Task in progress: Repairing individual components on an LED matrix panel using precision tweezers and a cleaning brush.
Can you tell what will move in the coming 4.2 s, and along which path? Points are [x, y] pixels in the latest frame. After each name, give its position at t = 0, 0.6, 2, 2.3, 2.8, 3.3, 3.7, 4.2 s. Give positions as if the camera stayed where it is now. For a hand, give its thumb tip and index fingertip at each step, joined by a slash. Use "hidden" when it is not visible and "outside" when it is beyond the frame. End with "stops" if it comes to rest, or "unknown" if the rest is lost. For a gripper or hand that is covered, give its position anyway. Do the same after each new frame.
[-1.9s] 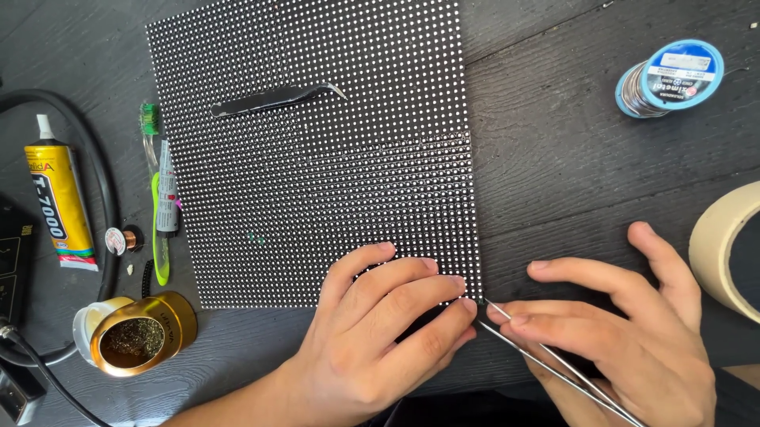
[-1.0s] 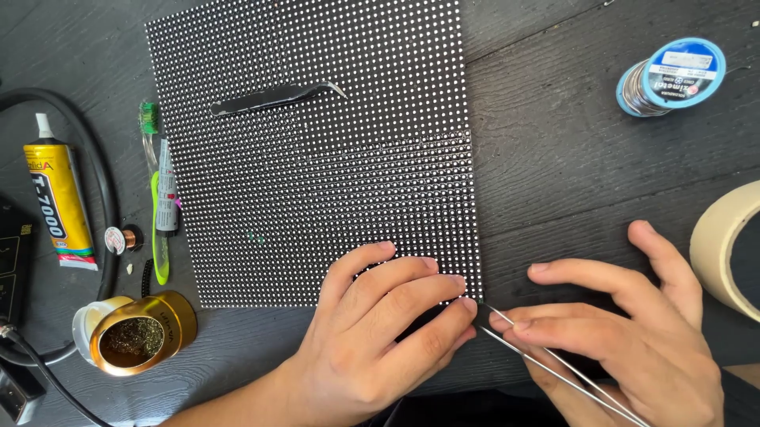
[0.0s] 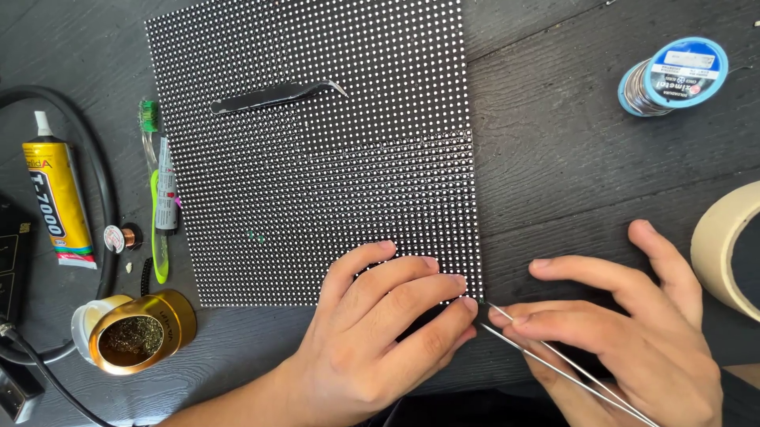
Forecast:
straight silver tweezers: [570, 369] [568, 367] [604, 380] [628, 417] outside outside outside outside
green toothbrush: [154, 191] [154, 191] [154, 191] [154, 191] [154, 191] [19, 263] outside outside
left hand: [474, 323]/[465, 308] [474, 319]/[465, 305] [473, 328]/[460, 321] [438, 408]/[380, 400] [67, 213]/[86, 227] [43, 190]/[57, 216] outside [391, 294]/[329, 342]
right hand: [523, 320]/[517, 324] [523, 315]/[515, 321] [562, 329]/[533, 322] [574, 351]/[555, 355] outside outside outside outside

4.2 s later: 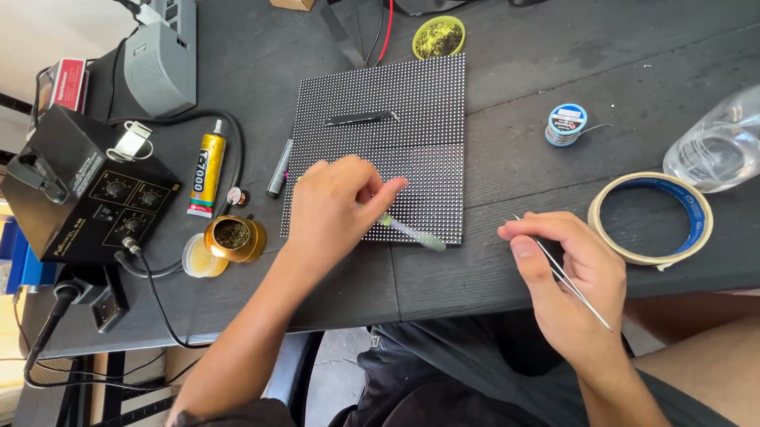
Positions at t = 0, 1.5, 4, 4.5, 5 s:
green toothbrush: [380, 217] [365, 182] [291, 153] [309, 162] [316, 163]
left hand: [401, 184]/[367, 200] [373, 133]/[350, 162] [275, 154]/[254, 164] [285, 159]/[266, 163] [290, 162]/[287, 152]
right hand: [520, 238]/[510, 232] [517, 233]/[508, 224] [494, 303]/[492, 278] unknown

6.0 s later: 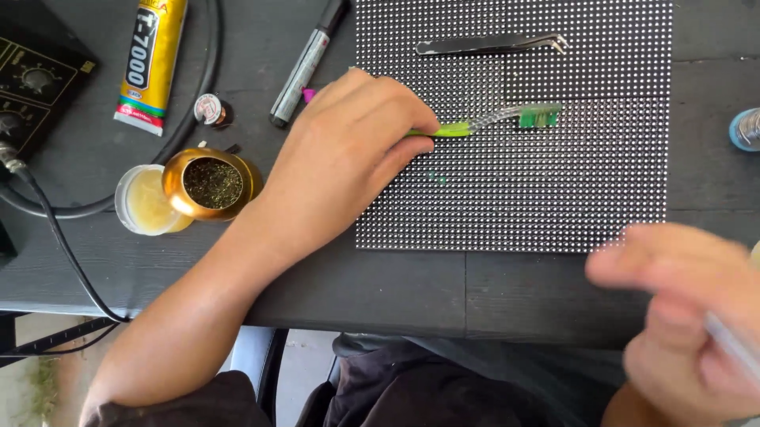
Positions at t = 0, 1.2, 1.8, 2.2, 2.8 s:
straight silver tweezers: [734, 344] [364, 180] [331, 219] [325, 218] [333, 217]
left hand: [431, 137]/[423, 132] [398, 208]/[400, 189] [380, 207]/[348, 217] [370, 204]/[335, 213] [378, 206]/[339, 212]
right hand: [690, 305]/[633, 273] [473, 249]/[486, 229] [474, 231]/[473, 224] [468, 225]/[472, 222] [470, 226]/[470, 219]

